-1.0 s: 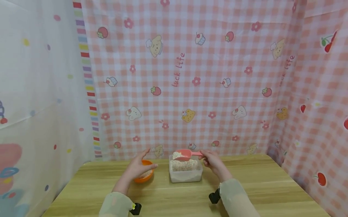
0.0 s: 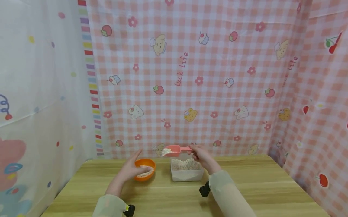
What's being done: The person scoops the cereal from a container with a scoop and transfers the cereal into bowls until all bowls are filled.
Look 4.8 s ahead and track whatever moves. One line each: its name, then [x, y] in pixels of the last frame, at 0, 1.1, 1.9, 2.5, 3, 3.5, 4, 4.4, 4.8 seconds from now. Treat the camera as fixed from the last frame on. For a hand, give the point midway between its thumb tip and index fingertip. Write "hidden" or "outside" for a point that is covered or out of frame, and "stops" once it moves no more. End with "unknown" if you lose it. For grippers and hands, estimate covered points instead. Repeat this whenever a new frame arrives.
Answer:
pink plastic scoop: [176, 150] [159, 154] [150, 158] [154, 156] [158, 156] [159, 158] [166, 154] [180, 151] [190, 149]
left hand: [147, 155] [141, 163] stops
right hand: [187, 144] [172, 146] [161, 149] [161, 148] [163, 148] [164, 148] [174, 143] [188, 141] [197, 140]

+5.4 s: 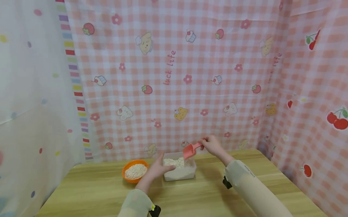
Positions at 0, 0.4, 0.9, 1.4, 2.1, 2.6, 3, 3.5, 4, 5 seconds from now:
pink plastic scoop: [191, 150] [192, 151] [187, 157] [184, 158] [175, 158] [176, 162] [177, 160] [182, 155] [184, 152] [172, 148]
left hand: [171, 155] [168, 158] [168, 159] [168, 158] [168, 158] [168, 159] [168, 158] [168, 159] [168, 158] [150, 153]
right hand: [198, 141] [196, 142] [192, 147] [192, 149] [184, 150] [183, 153] [187, 151] [193, 149] [194, 146] [183, 141]

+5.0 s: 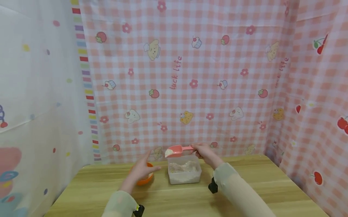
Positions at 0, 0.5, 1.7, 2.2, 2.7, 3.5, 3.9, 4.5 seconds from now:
pink plastic scoop: [177, 151] [168, 153] [151, 166] [150, 167] [154, 164] [158, 156] [169, 152] [186, 152]
left hand: [156, 155] [146, 163] [141, 167] [141, 167] unknown
right hand: [189, 144] [179, 147] [162, 156] [159, 157] [160, 153] [167, 146] [179, 142] [195, 142]

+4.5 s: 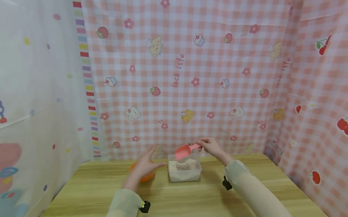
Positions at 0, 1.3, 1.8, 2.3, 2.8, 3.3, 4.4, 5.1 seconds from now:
pink plastic scoop: [186, 151] [196, 157] [192, 159] [187, 161] [181, 161] [184, 161] [189, 157] [190, 157]
left hand: [162, 151] [174, 160] stops
right hand: [195, 141] [203, 146] [198, 149] [194, 152] [188, 154] [192, 151] [198, 149] [200, 150]

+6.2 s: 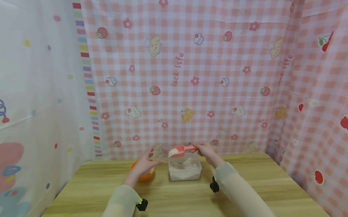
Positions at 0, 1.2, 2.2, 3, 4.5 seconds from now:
pink plastic scoop: [181, 151] [163, 150] [149, 158] [144, 158] [166, 149]
left hand: [159, 150] [141, 162] [141, 164] [141, 165] [145, 156]
right hand: [191, 144] [174, 142] [159, 147] [151, 147] [174, 139]

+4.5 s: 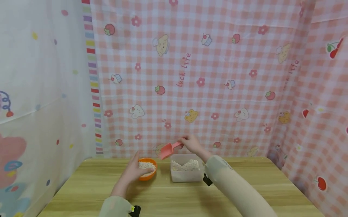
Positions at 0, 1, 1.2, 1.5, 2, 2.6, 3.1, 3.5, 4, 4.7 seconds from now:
pink plastic scoop: [169, 149] [194, 157] [196, 158] [195, 162] [193, 164] [186, 165] [187, 165] [191, 163] [197, 159] [196, 154]
left hand: [147, 156] [175, 158] stops
right hand: [177, 139] [202, 145] [202, 147] [201, 152] [199, 155] [192, 159] [195, 158] [202, 154] [206, 152] [207, 148]

